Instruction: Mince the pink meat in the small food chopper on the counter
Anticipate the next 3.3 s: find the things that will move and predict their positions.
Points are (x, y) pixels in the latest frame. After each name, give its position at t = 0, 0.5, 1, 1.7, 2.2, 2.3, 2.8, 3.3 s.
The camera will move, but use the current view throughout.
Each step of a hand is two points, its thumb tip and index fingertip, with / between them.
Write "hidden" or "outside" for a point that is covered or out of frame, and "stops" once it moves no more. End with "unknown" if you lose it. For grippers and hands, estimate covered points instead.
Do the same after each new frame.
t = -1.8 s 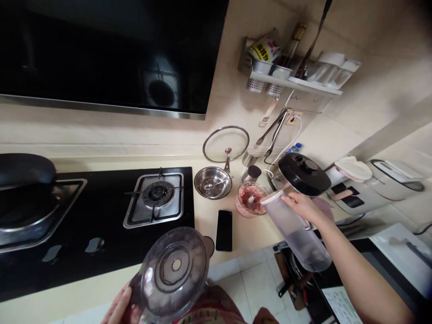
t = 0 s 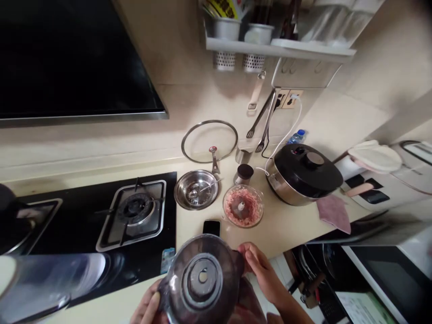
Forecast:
translucent purple chopper lid: (202, 279) (245, 207) (248, 211) (244, 206) (246, 204) (246, 204) (245, 207) (245, 208)
steel chopper motor with dark top: (244, 176) (244, 176) (244, 176) (244, 176) (240, 176) (241, 175) (250, 194) (247, 200)
right hand: (246, 253)/(237, 254) (262, 188)/(258, 192) (256, 189)/(253, 194) (261, 193)/(259, 193) (244, 182)/(235, 168) (244, 178)/(236, 165) (258, 197)/(242, 180) (259, 199)/(239, 199)

